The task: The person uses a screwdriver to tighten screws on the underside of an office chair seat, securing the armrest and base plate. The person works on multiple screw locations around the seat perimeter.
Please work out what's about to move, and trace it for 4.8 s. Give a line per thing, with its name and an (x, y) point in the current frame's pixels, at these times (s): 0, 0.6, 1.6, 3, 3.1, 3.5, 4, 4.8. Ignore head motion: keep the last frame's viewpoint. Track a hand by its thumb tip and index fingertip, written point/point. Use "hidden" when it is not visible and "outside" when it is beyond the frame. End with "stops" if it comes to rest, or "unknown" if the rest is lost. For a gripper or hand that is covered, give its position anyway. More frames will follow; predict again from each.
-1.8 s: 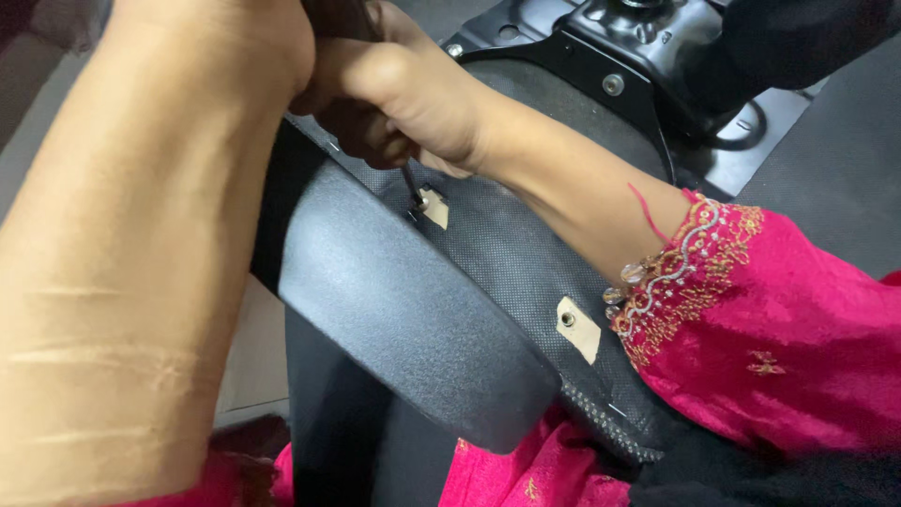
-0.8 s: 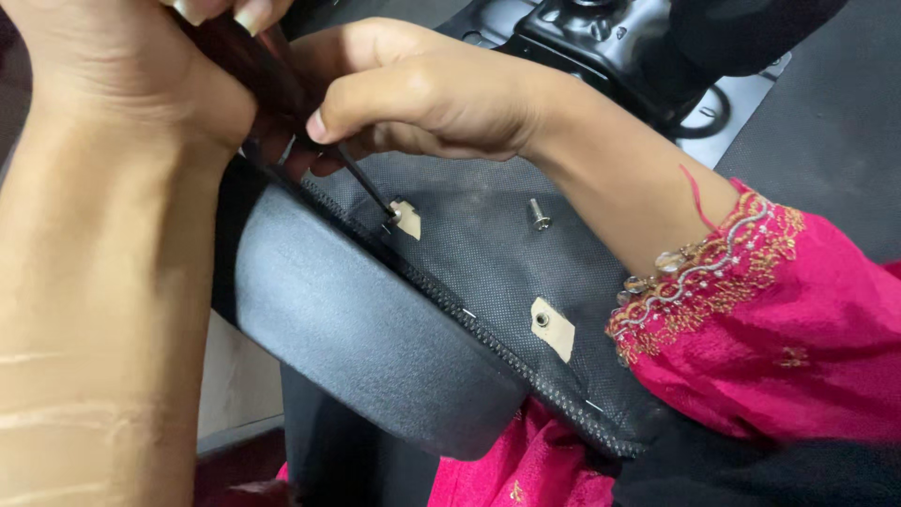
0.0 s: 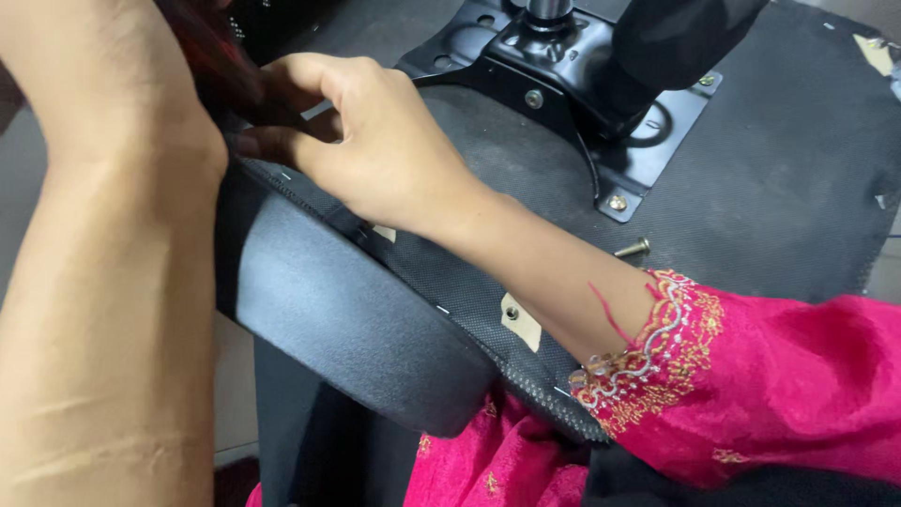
red and black screwdriver: (239, 82) (285, 84) (281, 66) (295, 75) (292, 73) (276, 75) (281, 57) (272, 90)
right hand: (246, 145)/(240, 92) (278, 134)/(264, 91) (276, 114)/(277, 65) (284, 102)/(289, 59) (286, 107)/(298, 81) (284, 116)/(340, 133) (268, 66)/(278, 45) (263, 55)/(263, 57)

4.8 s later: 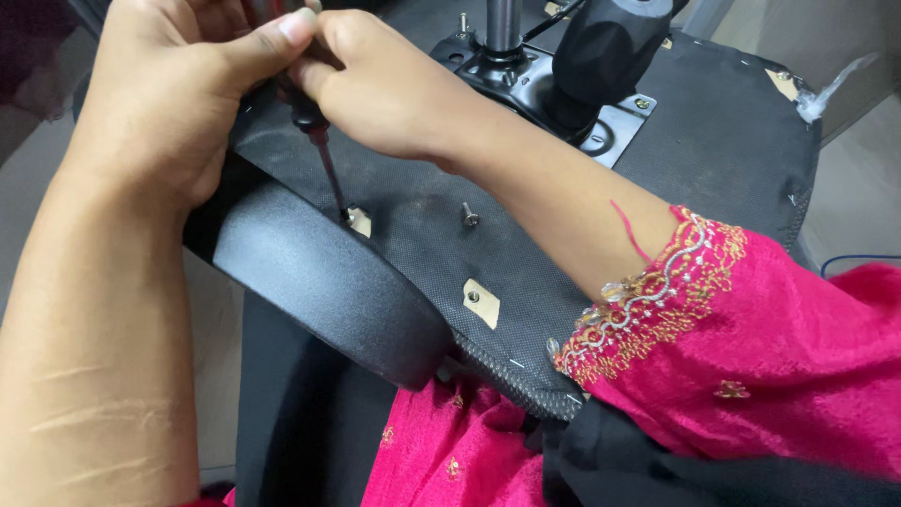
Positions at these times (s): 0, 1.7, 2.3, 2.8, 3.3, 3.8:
red and black screwdriver: (298, 96) (309, 118) (315, 108) (306, 117) (296, 107) (304, 119)
right hand: (291, 72)/(289, 74) (287, 91)/(279, 70) (301, 76)/(275, 78) (276, 97)/(278, 79) (304, 90)/(288, 67) (282, 97)/(269, 66)

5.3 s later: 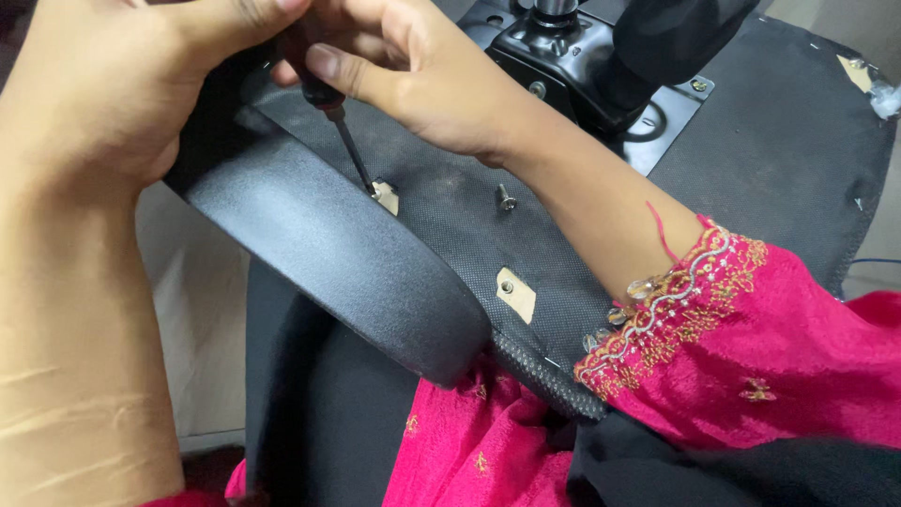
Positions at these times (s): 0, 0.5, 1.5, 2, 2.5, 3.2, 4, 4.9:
red and black screwdriver: (315, 85) (325, 57) (320, 63) (318, 95) (314, 86) (326, 81) (307, 81) (312, 74)
left hand: outside (292, 1)/outside (311, 11)/(299, 2) (319, 30)/(296, 24) (323, 56)/(318, 13) (319, 41)/(314, 8) (306, 28)/(300, 4) (313, 22)/(316, 9)
right hand: (308, 59)/(275, 33) (314, 89)/(301, 55) (302, 93)/(290, 76) (309, 80)/(303, 70) (312, 108)/(299, 89) (307, 104)/(288, 62) (313, 89)/(286, 30) (321, 90)/(289, 54)

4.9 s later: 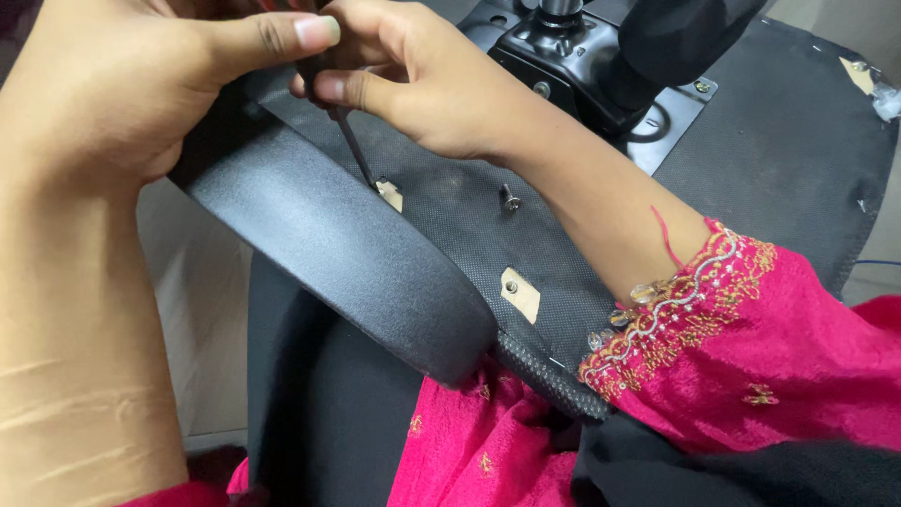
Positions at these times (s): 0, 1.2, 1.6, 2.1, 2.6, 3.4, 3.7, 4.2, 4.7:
red and black screwdriver: (315, 73) (334, 75) (331, 71) (336, 70) (348, 48) (361, 45) (353, 56) (353, 54) (335, 64)
left hand: (317, 20)/(320, 8) (339, 28)/(326, 26) (336, 17)/(332, 12) (357, 37)/(342, 32) outside (342, 5)/outside outside outside (353, 11)/(337, 9)
right hand: (324, 89)/(292, 53) (317, 108)/(329, 98) (327, 86)/(295, 32) (302, 82)/(287, 38) (328, 85)/(323, 59) (342, 64)/(331, 14) (355, 77)/(317, 19) (299, 75)/(304, 18) (323, 91)/(309, 60)

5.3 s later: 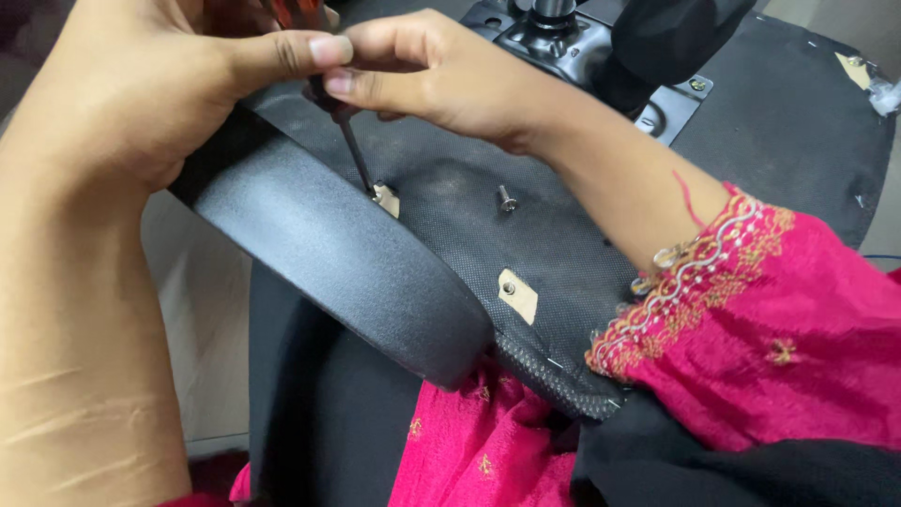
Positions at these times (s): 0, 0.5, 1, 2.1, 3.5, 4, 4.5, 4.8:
red and black screwdriver: (324, 85) (331, 79) (338, 63) (328, 79) (353, 48) (328, 70) (329, 63) (319, 77)
left hand: (335, 38)/(319, 10) (350, 31)/(330, 47) (335, 18)/(324, 23) (355, 28)/(310, 22) (325, 33)/(324, 42) (308, 15)/(321, 30) (315, 20)/(321, 31) (325, 31)/(323, 23)
right hand: (328, 84)/(302, 79) (317, 76)/(293, 52) (313, 74)/(307, 55) (300, 111)/(310, 44) (336, 74)/(327, 49) (321, 78)/(304, 60) (309, 97)/(306, 85) (305, 109)/(305, 55)

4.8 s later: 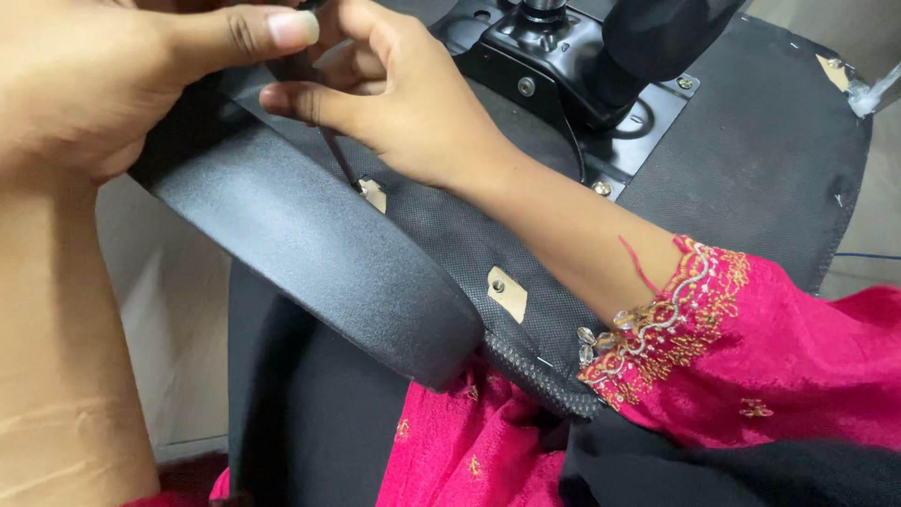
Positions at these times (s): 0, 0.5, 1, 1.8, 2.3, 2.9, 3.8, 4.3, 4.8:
red and black screwdriver: (296, 68) (296, 75) (282, 67) (295, 69) (302, 59) (315, 55) (317, 70) (308, 67) (307, 77)
left hand: (302, 20)/(301, 11) (318, 23)/(282, 8) (313, 25)/(295, 4) (329, 27)/(320, 31) (303, 16)/(301, 27) (318, 11)/(305, 6) (326, 34)/(316, 25) (300, 17)/(296, 26) (338, 34)/(298, 44)
right hand: (280, 100)/(282, 44) (291, 80)/(291, 55) (277, 67)/(282, 41) (282, 71)/(308, 17) (302, 64)/(302, 44) (302, 64)/(292, 33) (296, 76)/(314, 49) (312, 75)/(300, 71) (291, 106)/(290, 89)

